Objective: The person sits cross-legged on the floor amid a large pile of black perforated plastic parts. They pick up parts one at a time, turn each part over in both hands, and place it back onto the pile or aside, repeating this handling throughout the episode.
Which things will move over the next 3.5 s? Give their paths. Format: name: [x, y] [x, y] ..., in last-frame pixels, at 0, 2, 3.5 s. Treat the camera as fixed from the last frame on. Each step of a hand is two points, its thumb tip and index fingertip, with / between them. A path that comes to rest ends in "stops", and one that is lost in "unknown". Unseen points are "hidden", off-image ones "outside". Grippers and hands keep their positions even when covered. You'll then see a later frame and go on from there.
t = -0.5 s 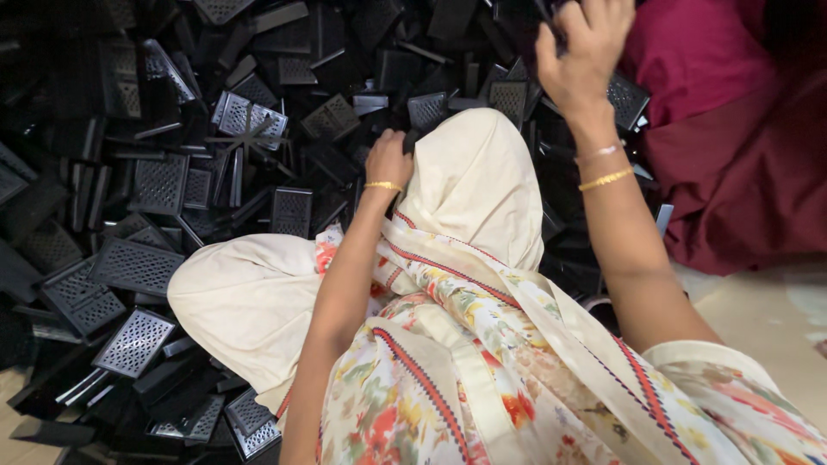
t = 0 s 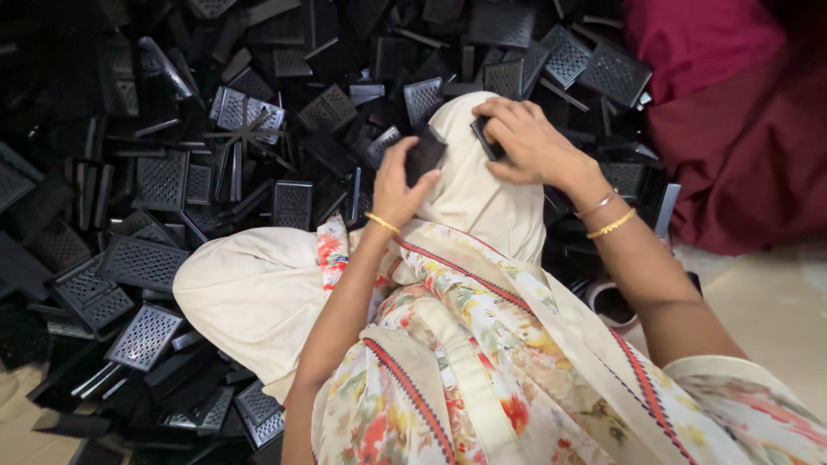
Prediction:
black plastic case part: [424, 155] [509, 69] hidden
black plastic case part: [488, 136] [549, 48] hidden
left hand: [438, 174]/[413, 136] [415, 189]/[389, 145] [361, 213]/[347, 190]
right hand: [492, 165]/[497, 140] [555, 48]/[568, 3] [553, 106]/[530, 70]

